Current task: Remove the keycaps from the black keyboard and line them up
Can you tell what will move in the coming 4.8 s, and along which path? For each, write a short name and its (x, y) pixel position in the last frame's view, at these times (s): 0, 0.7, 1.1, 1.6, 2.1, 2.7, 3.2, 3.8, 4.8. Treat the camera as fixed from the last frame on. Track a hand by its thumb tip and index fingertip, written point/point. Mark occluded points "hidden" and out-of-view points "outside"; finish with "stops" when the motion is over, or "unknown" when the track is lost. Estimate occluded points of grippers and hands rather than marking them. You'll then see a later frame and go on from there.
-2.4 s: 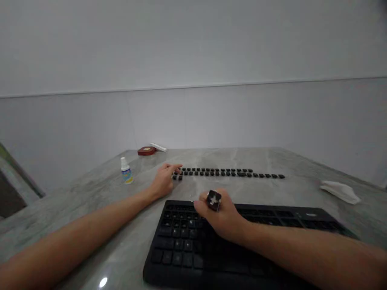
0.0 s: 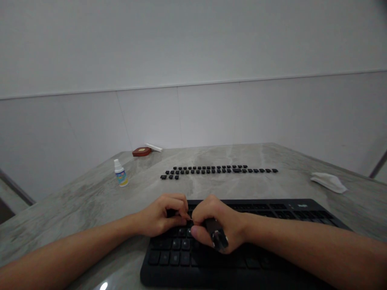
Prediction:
black keycap puller with wire loop: (215, 232) (207, 201) (204, 203) (196, 204) (190, 208) (189, 207) (190, 216) (191, 214) (190, 209)
left hand: (188, 222)/(184, 227) (189, 218)/(191, 225) (190, 218)/(193, 223) (189, 217)/(191, 221) (188, 217)/(186, 219) (183, 215)/(183, 217) (186, 215)/(186, 221) (188, 214)/(184, 224) (187, 214)/(186, 219)
right hand: (196, 237)/(214, 234) (187, 221)/(204, 225) (186, 215)/(201, 228) (187, 217)/(199, 223) (190, 216)/(200, 224) (191, 215)/(199, 224) (191, 224)/(197, 235) (192, 222)/(199, 230) (193, 221)/(198, 229)

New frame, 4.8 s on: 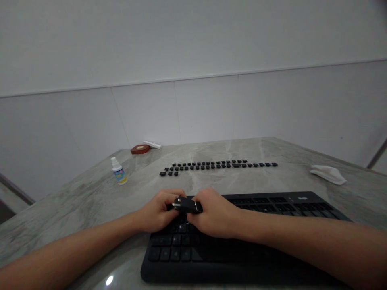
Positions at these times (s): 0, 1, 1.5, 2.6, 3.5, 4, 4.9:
black keycap puller with wire loop: (189, 205) (186, 210) (194, 194) (188, 207) (186, 204) (195, 195) (216, 261)
left hand: (186, 210)/(185, 216) (184, 210)/(181, 222) (180, 211)/(185, 221) (177, 213)/(181, 220) (178, 209)/(185, 216) (189, 225)/(189, 229) (187, 221)/(190, 225)
right hand: (193, 217)/(198, 224) (193, 219)/(200, 226) (187, 208)/(195, 215) (186, 217)/(194, 226) (187, 214)/(196, 223) (190, 207)/(197, 215) (204, 257)/(208, 245)

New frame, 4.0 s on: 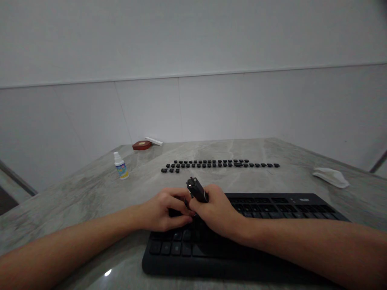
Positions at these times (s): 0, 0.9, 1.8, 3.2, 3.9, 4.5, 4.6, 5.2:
black keycap puller with wire loop: (198, 192) (217, 257) (211, 254) (202, 195) (201, 191) (202, 188) stops
left hand: (190, 221)/(191, 225) (189, 217)/(192, 221) (186, 213)/(191, 218) (180, 215)/(194, 223) (190, 218)/(193, 221) stops
right hand: (193, 203)/(199, 212) (205, 253)/(209, 241) (210, 252)/(206, 245) (194, 206)/(202, 212) (191, 202)/(202, 210) (192, 199)/(202, 206) stops

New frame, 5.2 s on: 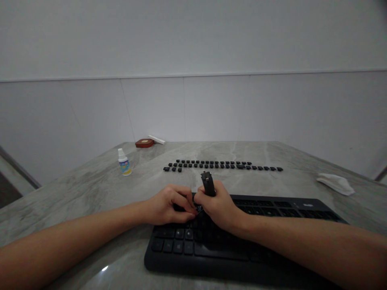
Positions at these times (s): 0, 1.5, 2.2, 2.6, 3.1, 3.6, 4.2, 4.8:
black keycap puller with wire loop: (209, 187) (226, 194) (224, 195) (222, 194) (221, 195) stops
left hand: (194, 217)/(195, 221) (181, 183)/(181, 185) (187, 175)/(187, 178) (185, 173)/(190, 165) (175, 171)/(190, 163) (174, 170)/(188, 161) (170, 171)/(184, 161) (170, 172)/(185, 164)
right hand: (198, 196)/(208, 206) (206, 195)/(226, 205) (209, 197)/(228, 204) (206, 197)/(225, 206) (206, 199)/(223, 207) (206, 201)/(224, 208) stops

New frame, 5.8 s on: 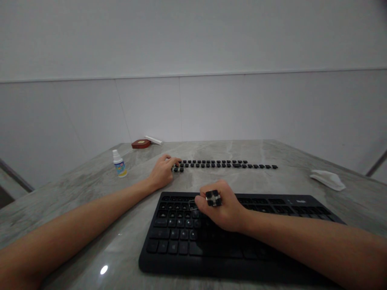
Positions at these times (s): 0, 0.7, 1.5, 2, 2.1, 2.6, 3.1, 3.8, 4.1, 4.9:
black keycap puller with wire loop: (213, 199) (212, 201) (212, 202) (226, 266) (224, 267) (214, 262) (213, 260) (206, 195) (205, 197) (201, 198)
left hand: (166, 171)/(181, 162) (168, 171)/(176, 163) (170, 169)/(179, 167) (181, 198)/(191, 202) (179, 195)/(185, 200) (190, 217)/(195, 222) (189, 214)/(194, 221) (191, 208)/(195, 213) stops
right hand: (200, 203)/(217, 210) (199, 204)/(218, 210) (199, 205)/(218, 212) (203, 265)/(217, 247) (204, 264)/(217, 248) (209, 262)/(209, 245) (217, 262)/(212, 245) (197, 209)/(208, 211) stops

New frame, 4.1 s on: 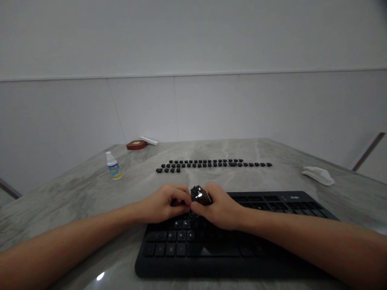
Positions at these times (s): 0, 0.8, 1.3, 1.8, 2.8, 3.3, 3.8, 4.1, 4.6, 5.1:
black keycap puller with wire loop: (202, 197) (198, 198) (197, 199) (205, 193) (198, 241) (197, 244) (210, 183) (212, 180) (214, 181) (224, 189)
left hand: (190, 210)/(192, 214) (191, 210)/(192, 211) (190, 208)/(191, 212) (192, 219)/(198, 220) (194, 219)/(191, 224) (194, 218)/(191, 225) (194, 218)/(197, 220) (194, 218)/(197, 220) (195, 217)/(198, 220) (192, 215)/(202, 212)
right hand: (194, 208)/(206, 212) (194, 207)/(204, 211) (196, 209)/(205, 217) (195, 203)/(204, 212) (198, 233)/(196, 238) (198, 234)/(196, 237) (197, 192)/(207, 202) (197, 190)/(208, 199) (197, 192)/(210, 199) (203, 190)/(222, 202)

